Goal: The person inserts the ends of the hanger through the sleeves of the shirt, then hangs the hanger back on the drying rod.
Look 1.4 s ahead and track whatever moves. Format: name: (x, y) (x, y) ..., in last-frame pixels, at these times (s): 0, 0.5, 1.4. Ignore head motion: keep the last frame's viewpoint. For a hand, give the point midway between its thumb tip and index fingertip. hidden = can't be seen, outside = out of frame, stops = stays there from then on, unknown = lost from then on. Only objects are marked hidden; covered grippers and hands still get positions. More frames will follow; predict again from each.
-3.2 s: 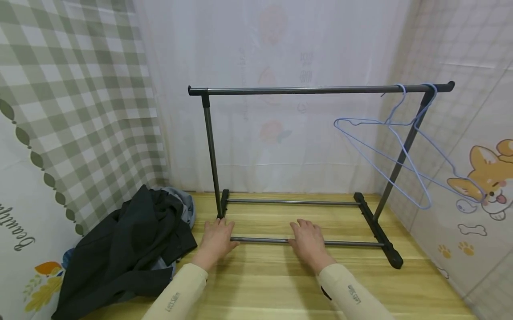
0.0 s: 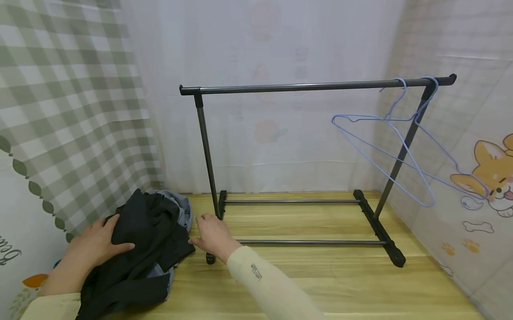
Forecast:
right hand: (195, 232) (178, 225) unknown

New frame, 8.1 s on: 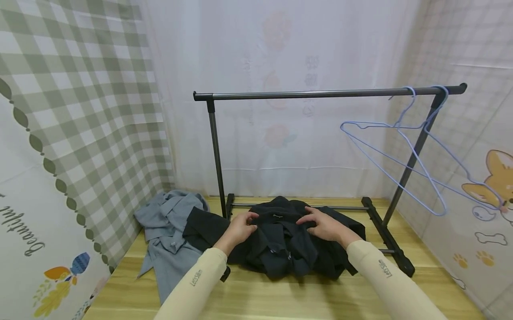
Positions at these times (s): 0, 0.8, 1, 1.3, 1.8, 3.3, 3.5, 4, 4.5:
blue wire hanger: (394, 151) (394, 151) (394, 151) (394, 151) (394, 151) (394, 151) (394, 150) (390, 149) (366, 145)
left hand: (264, 223) (274, 225) (272, 230) (273, 235) (271, 229) stops
right hand: (309, 229) (312, 223) (315, 223) (318, 225) (325, 216) (412, 130) (415, 131) (408, 134) (388, 130)

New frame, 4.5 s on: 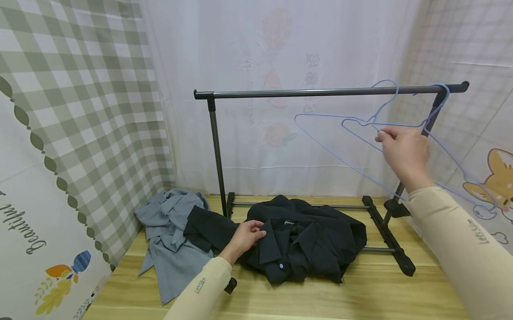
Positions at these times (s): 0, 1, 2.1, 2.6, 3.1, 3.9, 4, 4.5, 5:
blue wire hanger: (367, 144) (343, 166) (326, 225) (302, 235) (300, 235) (297, 236) (298, 236) (299, 237) (314, 227)
left hand: (270, 231) (270, 229) (276, 227) (292, 219) (269, 216) (284, 223) (285, 223) (289, 223) (266, 227)
right hand: (389, 129) (368, 152) (336, 204) (310, 215) (312, 216) (306, 217) (306, 216) (293, 219) (319, 211)

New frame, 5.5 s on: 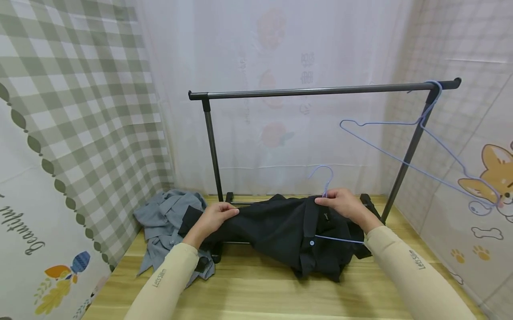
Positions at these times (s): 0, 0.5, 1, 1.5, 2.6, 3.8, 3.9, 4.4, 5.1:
blue wire hanger: (322, 221) (320, 216) (328, 224) (329, 224) (330, 224) (327, 221) (326, 220) (326, 215) (324, 210)
left hand: (242, 214) (233, 208) (204, 231) (184, 216) (136, 221) (212, 218) (224, 215) (226, 208) (256, 224)
right hand: (329, 205) (326, 201) (336, 207) (339, 207) (342, 207) (335, 206) (334, 205) (334, 200) (332, 195)

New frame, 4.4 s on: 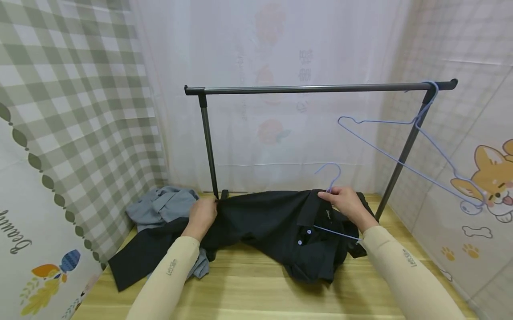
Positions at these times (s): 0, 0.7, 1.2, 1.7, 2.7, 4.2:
blue wire hanger: (322, 213) (320, 209) (318, 208) (317, 206) (321, 204) (310, 211)
left hand: (222, 206) (252, 223) (246, 225) (243, 232) (240, 231) (268, 183)
right hand: (331, 198) (328, 194) (325, 194) (324, 190) (328, 189) (318, 198)

